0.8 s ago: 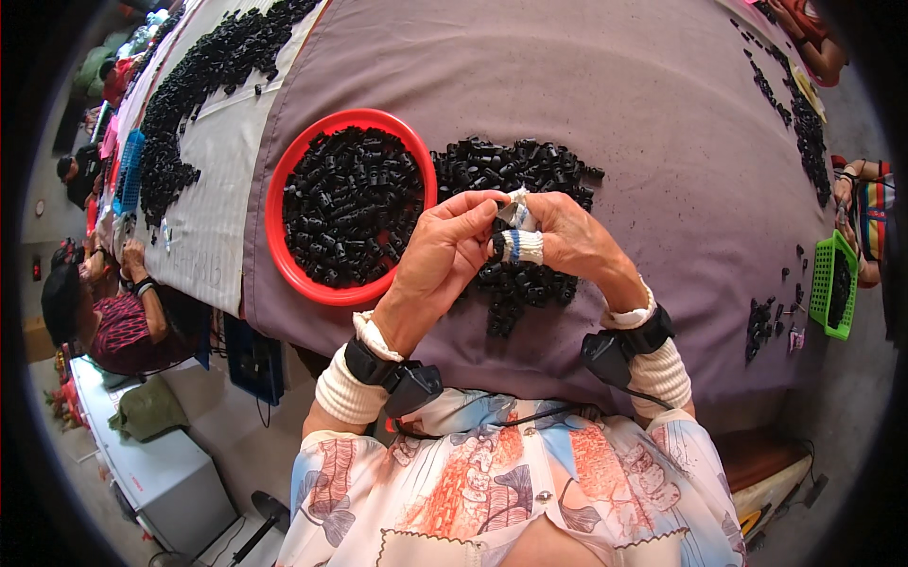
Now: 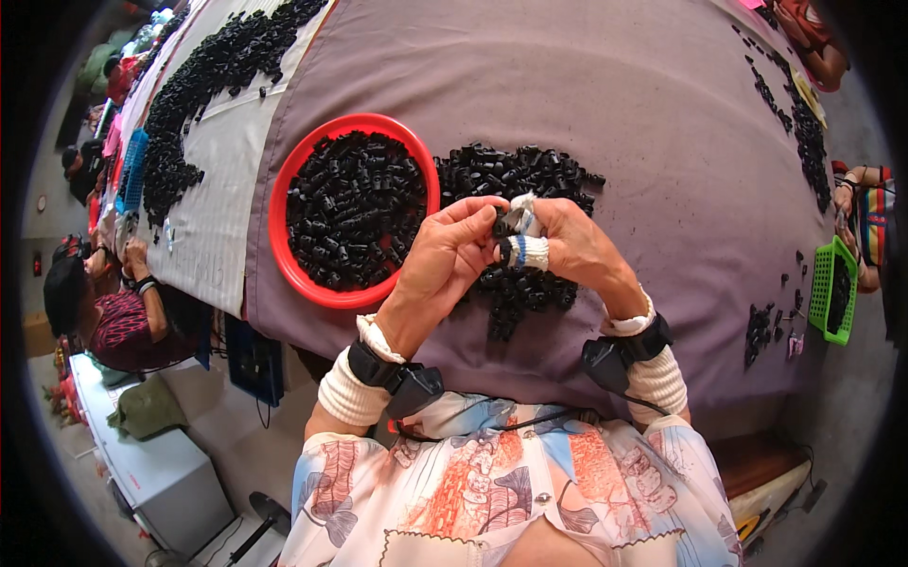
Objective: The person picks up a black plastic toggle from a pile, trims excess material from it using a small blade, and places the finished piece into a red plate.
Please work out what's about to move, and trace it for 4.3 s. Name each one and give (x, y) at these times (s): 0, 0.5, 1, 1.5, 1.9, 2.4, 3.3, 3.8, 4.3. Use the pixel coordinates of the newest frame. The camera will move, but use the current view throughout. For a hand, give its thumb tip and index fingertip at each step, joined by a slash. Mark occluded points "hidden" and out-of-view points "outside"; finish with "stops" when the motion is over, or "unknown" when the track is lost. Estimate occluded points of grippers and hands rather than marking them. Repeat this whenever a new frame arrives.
small metal blade: (515, 218) (510, 227) (558, 184) (562, 189) (544, 193) (516, 184) (509, 196) stops
left hand: (484, 206)/(502, 202) (479, 201)/(495, 195) (352, 180)/(352, 168) (469, 176)/(451, 168) (467, 186)/(465, 173) (469, 205)/(479, 187) (478, 200)/(493, 187) stops
right hand: (500, 253)/(518, 238) (501, 259)/(515, 240) (552, 198)/(553, 207) (553, 206)/(553, 209) (538, 215)/(537, 214) (509, 214)/(501, 202) (512, 219)/(503, 201) (513, 227)/(505, 208) (512, 227)/(506, 217)

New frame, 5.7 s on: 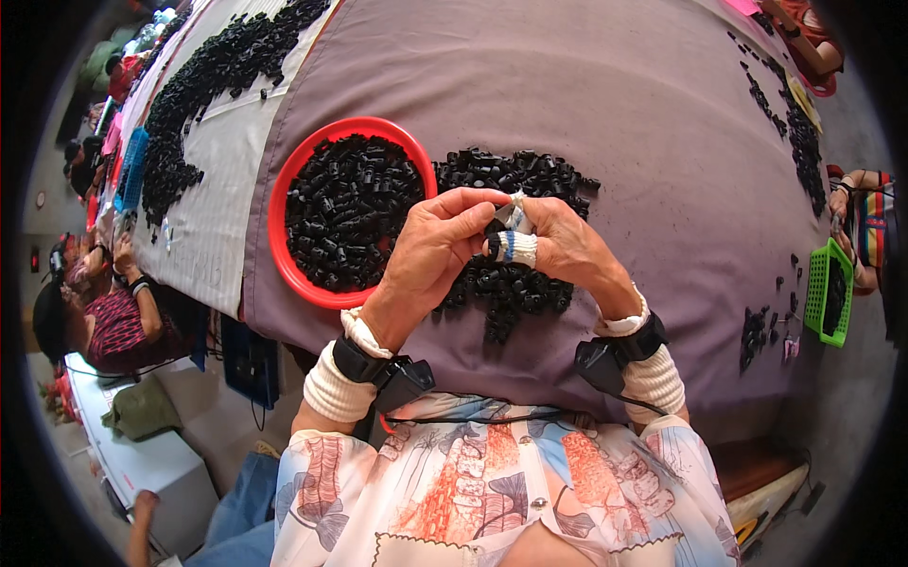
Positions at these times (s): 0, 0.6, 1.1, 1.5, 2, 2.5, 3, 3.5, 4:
small metal blade: (505, 214) (521, 216) (522, 225) (526, 224) (515, 223) (508, 220) (499, 228) (513, 209) (502, 214)
black plastic toggle: (494, 228) (509, 230) (512, 239) (510, 240) (504, 240) (495, 235) (488, 241) (507, 225) (492, 227)
left hand: (482, 204)/(502, 196) (499, 205)/(518, 201) (504, 213)/(523, 208) (500, 215)/(520, 205) (494, 215)/(510, 209) (483, 213)/(498, 208) (480, 213)/(494, 206) (487, 215)/(500, 203) (479, 207)/(495, 198)
right hand: (492, 248)/(503, 235) (502, 254)/(525, 242) (506, 261)/(522, 248) (506, 265)/(527, 246) (500, 265)/(520, 248) (491, 263)/(505, 241) (488, 260)/(504, 243) (494, 248)/(510, 226) (492, 250)/(504, 228)

